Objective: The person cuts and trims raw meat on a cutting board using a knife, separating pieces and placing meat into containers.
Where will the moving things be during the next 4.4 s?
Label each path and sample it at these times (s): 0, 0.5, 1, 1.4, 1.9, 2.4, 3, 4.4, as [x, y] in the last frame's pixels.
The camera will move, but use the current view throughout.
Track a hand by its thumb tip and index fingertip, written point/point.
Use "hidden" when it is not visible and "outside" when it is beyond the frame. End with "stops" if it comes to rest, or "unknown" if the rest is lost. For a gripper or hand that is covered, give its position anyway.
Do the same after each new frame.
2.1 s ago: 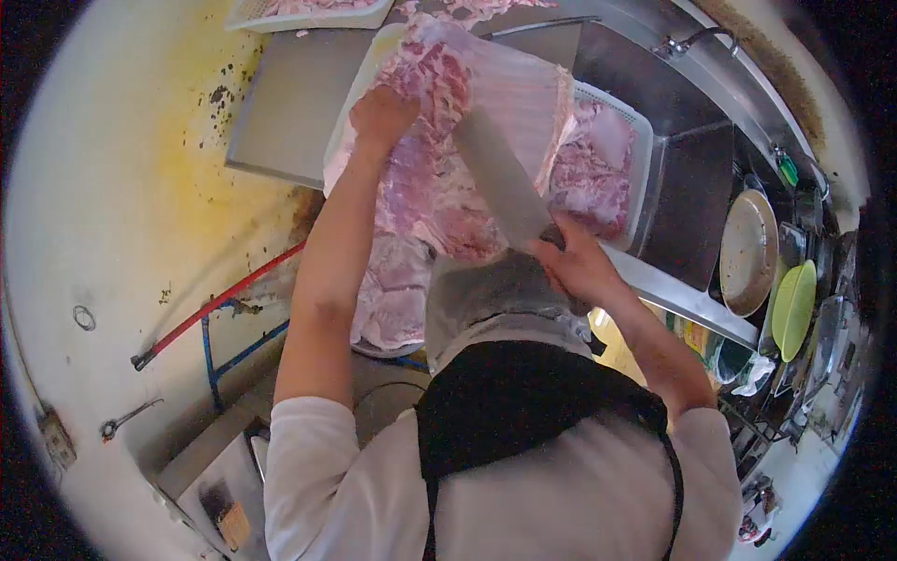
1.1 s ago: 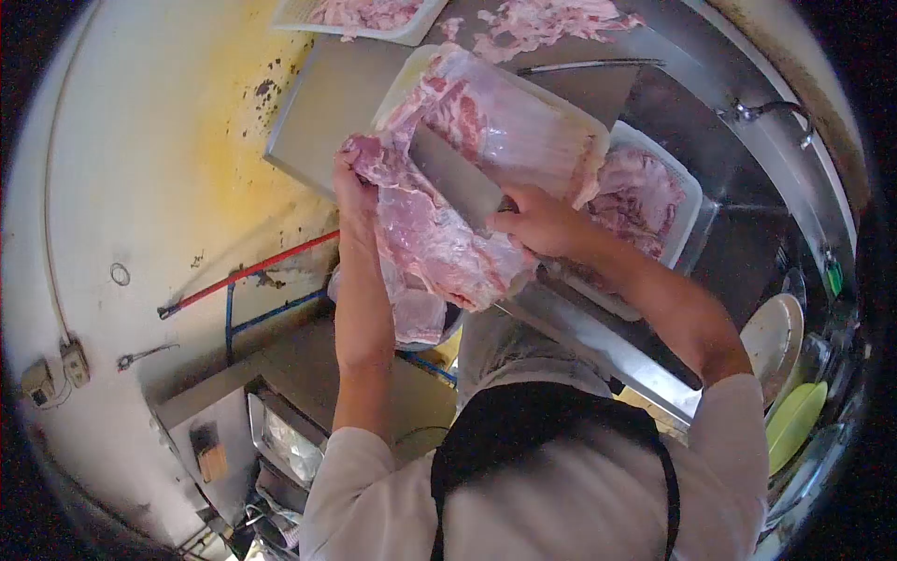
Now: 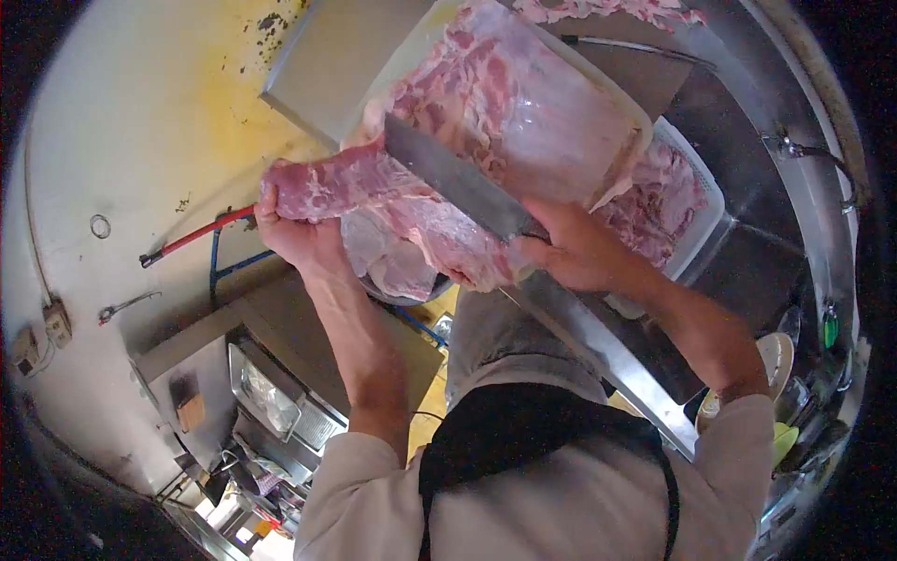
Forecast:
steel cleaver: [462, 182] [502, 238] [439, 180] [435, 210] [473, 216] [468, 270] [516, 291] [464, 283]
large slab of raw rib meat: [512, 123] [505, 148] [486, 146] [441, 171] [464, 171] [461, 201] [464, 187] [470, 178]
long strip of lean meat: [325, 185] [332, 179] [373, 200] [367, 265] hidden hidden hidden hidden
left hand: [268, 192]/[273, 167] [276, 174]/[285, 160] [394, 202]/[391, 193] [366, 259]/[377, 253] [390, 248]/[384, 216] [387, 251]/[371, 235] [443, 255]/[432, 255] [416, 245]/[416, 251]
right hand: [526, 248]/[512, 207] [563, 293]/[559, 260] [500, 237]/[493, 190] [514, 273]/[506, 222] [524, 284]/[534, 252] [512, 331]/[520, 301] [547, 360]/[560, 332] [494, 345]/[508, 319]

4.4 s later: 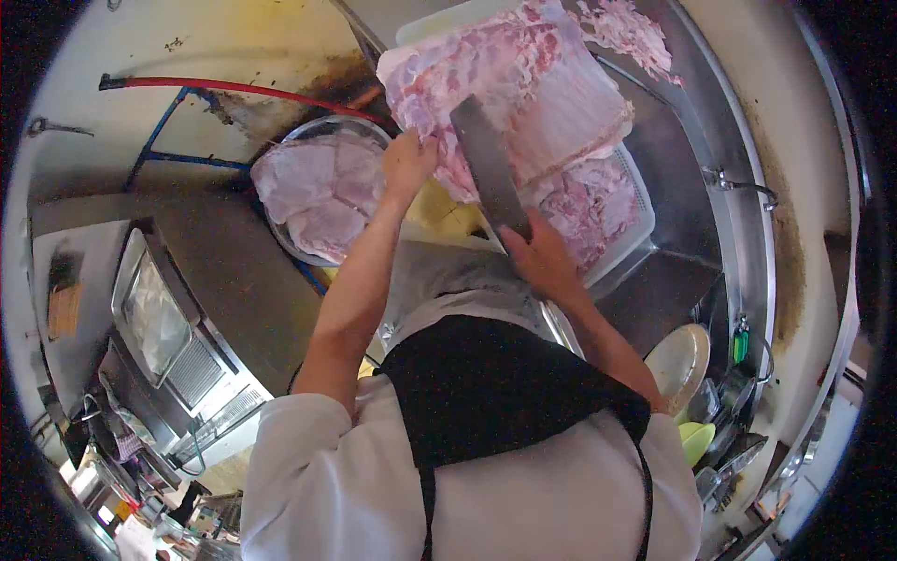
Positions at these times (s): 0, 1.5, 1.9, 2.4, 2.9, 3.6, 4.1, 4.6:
steel cleaver: [489, 165] [436, 103] [487, 126] [459, 159] [500, 198] [458, 187] [465, 184] [471, 239]
large slab of raw rib meat: [512, 95] [499, 78] [498, 86] [489, 102] [487, 101] [487, 110] [486, 111] [494, 117]
long strip of lean meat: hidden [374, 143] [385, 173] [401, 202] hidden hidden hidden hidden
left hand: [431, 138]/[418, 151] [367, 110]/[383, 108] [391, 148]/[397, 144] [414, 163]/[426, 164] [454, 168]/[449, 147] [436, 188]/[438, 177] [442, 185]/[444, 175] [426, 181]/[423, 172]
right hand: [506, 230]/[515, 215] [474, 155]/[475, 132] [524, 188]/[529, 162] [497, 218]/[502, 197] [512, 271]/[523, 257] [468, 255]/[482, 242] [472, 249]/[486, 240] [479, 305]/[491, 292]

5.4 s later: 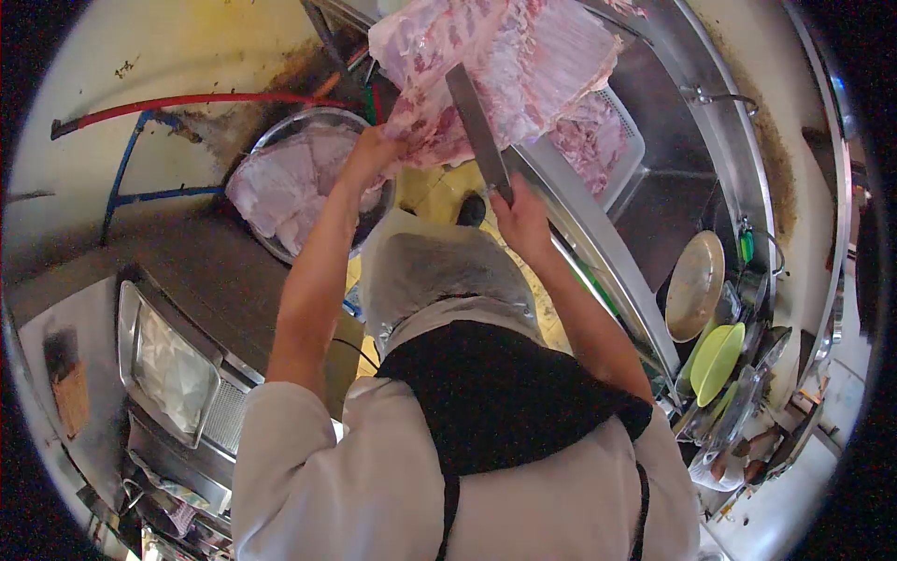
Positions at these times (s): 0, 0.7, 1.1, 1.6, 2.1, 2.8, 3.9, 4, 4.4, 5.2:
steel cleaver: [479, 129] [465, 116] [483, 137] [489, 137] [451, 132] [453, 172] [563, 59] [559, 58] [566, 76] [560, 71]
large slab of raw rib meat: [498, 63] [492, 54] [494, 53] [494, 56] [495, 53] [495, 53] [495, 53] [495, 53] [495, 53] [509, 42]
long strip of lean meat: hidden hidden hidden hidden [351, 169] [336, 215] outside outside [499, 1] outside
fatty chunk of raw meat: hidden hidden hidden hidden [424, 153] [400, 185] hidden hidden hidden hidden
left hand: [409, 144]/[415, 135] [359, 147]/[365, 128] [335, 144]/[342, 122] [327, 176]/[331, 154] [309, 204]/[312, 185] [320, 240]/[315, 223] outside outside [488, 48]/[479, 28] [456, 91]/[461, 97]
right hand: [494, 204]/[504, 193] [511, 172]/[513, 153] [530, 189]/[527, 165] [541, 178]/[529, 147] [508, 163]/[496, 136] [489, 225]/[498, 213] [564, 125]/[580, 102] [560, 127]/[573, 104] [839, 259]/[844, 219] [546, 140]/[541, 128]

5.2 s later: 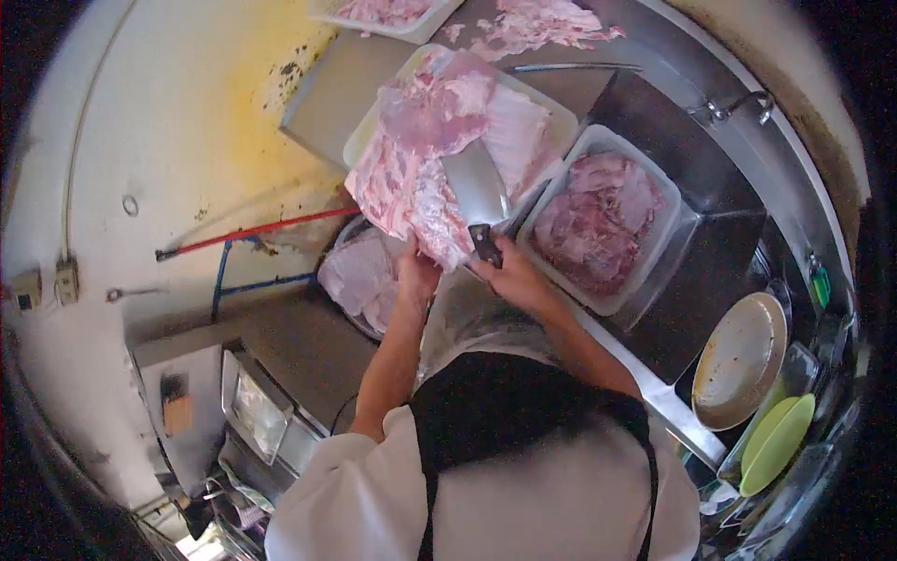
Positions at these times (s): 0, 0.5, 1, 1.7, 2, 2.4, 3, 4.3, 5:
steel cleaver: [476, 189] [565, 175] [508, 175] [501, 151] [513, 145] [527, 189] [555, 215] [492, 240] [590, 258]
large slab of raw rib meat: [448, 161] [437, 164] [331, 135] [334, 97] stops
long strip of lean meat: [437, 105] [437, 105] [437, 105] [344, 109] [328, 118] [380, 55] [529, 132] [508, 137] [547, 33]
fatty chunk of raw meat: hidden hidden hidden [353, 149] [311, 122] [349, 8] [433, 170] [346, 92] [354, 92]
left hand: [406, 231]/[426, 224] [373, 222]/[387, 206] [252, 79]/[256, 73] [327, 163]/[318, 140] [274, 107]/[283, 100] outside [412, 174]/[406, 171] [321, 85]/[317, 74] [535, 5]/outside
right hand: [476, 265]/[487, 245] [549, 285]/[557, 265] [509, 256]/[520, 259] [502, 223]/[519, 226] [508, 212]/[525, 201] [517, 245]/[529, 242] [545, 286]/[553, 273] [507, 312]/[521, 309] [564, 315]/[574, 310]

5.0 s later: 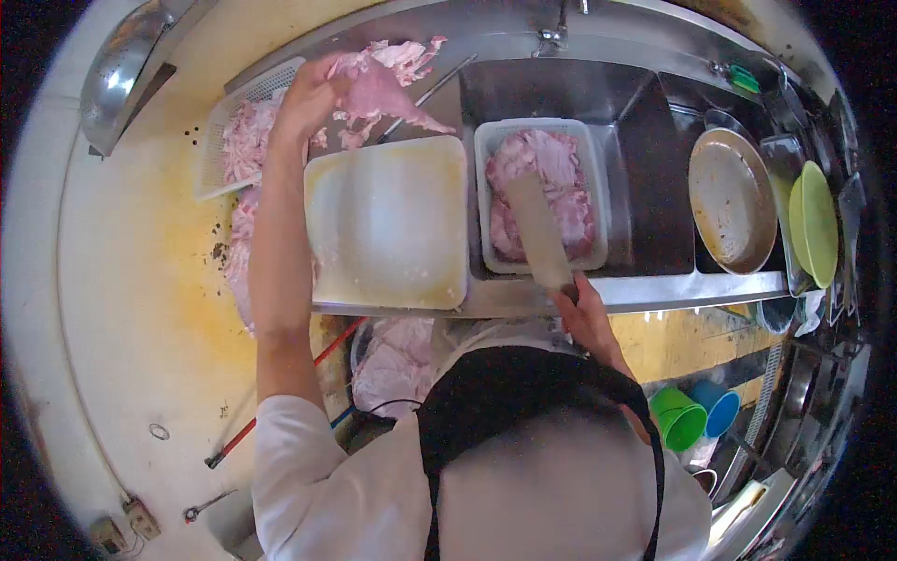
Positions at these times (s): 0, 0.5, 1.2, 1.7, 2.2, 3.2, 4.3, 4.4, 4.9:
steel cleaver: [540, 236] [508, 231] [476, 216] [441, 198] [429, 197] [406, 249] [513, 251] [510, 244] [498, 234]
long strip of lean meat: [378, 93] [410, 190] [415, 184] [412, 196] [406, 194] [406, 183] [407, 190] [394, 187] [340, 169]
left hand: [352, 81]/[357, 65] [374, 250]/[373, 248] [418, 184]/[410, 183] [411, 185]/[409, 186] [398, 183]/[401, 185] [359, 179]/[360, 178] [401, 130]/[389, 118] [375, 127]/[366, 121] [276, 122]/[277, 115]
right hand: [557, 294]/[563, 284] [532, 286]/[535, 275] [496, 266]/[501, 255] [460, 243]/[469, 234] [443, 243]/[452, 232] [425, 286]/[431, 274] [506, 308]/[512, 306] [508, 302]/[514, 300] [520, 289]/[522, 281]

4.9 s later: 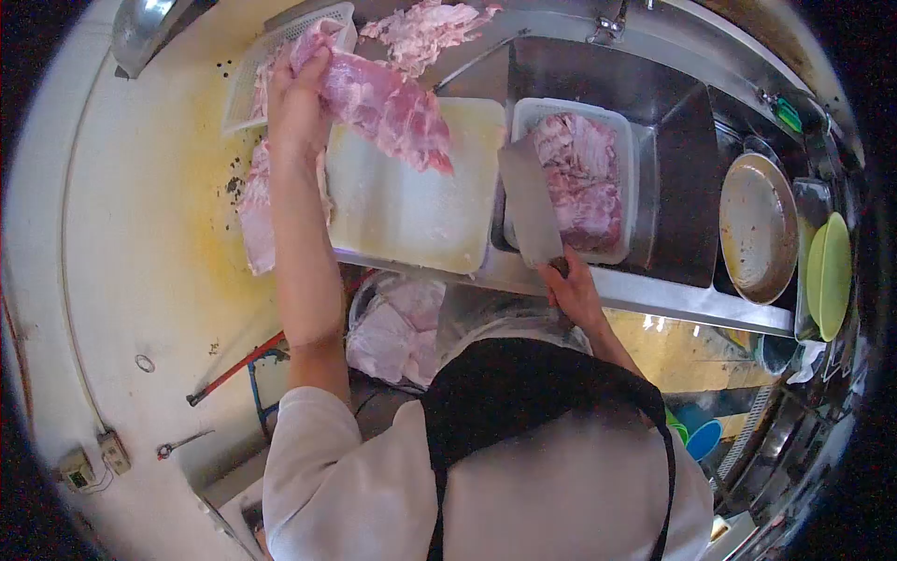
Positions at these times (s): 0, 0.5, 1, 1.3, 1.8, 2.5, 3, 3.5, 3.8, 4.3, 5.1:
steel cleaver: [530, 205] [464, 210] [390, 170] [379, 162] [512, 249] [536, 230] [509, 212] [502, 213] [500, 212] [400, 147] [484, 244]
long strip of lean meat: [381, 105] [413, 160] [408, 155] [404, 155] [416, 158] [416, 158] [402, 136] [294, 94] [403, 174] [431, 193] [439, 211]
left hand: [323, 46]/[324, 41] [390, 192]/[389, 187] [398, 189]/[393, 175] [385, 188]/[384, 183] [440, 204]/[433, 193] [331, 119]/[320, 104] [422, 150]/[423, 142] [225, 64]/[230, 52] [342, 122]/[345, 122] [390, 147]/[383, 134] [415, 151]/[411, 148]
right hand: [543, 265]/[545, 258] [500, 261]/[505, 239] [418, 204]/[418, 183] [416, 201]/[414, 177] [545, 305]/[558, 294] [559, 291]/[569, 280] [533, 273]/[540, 252] [526, 278]/[534, 254] [526, 274]/[535, 249] [437, 188]/[440, 168] [509, 302]/[521, 288]

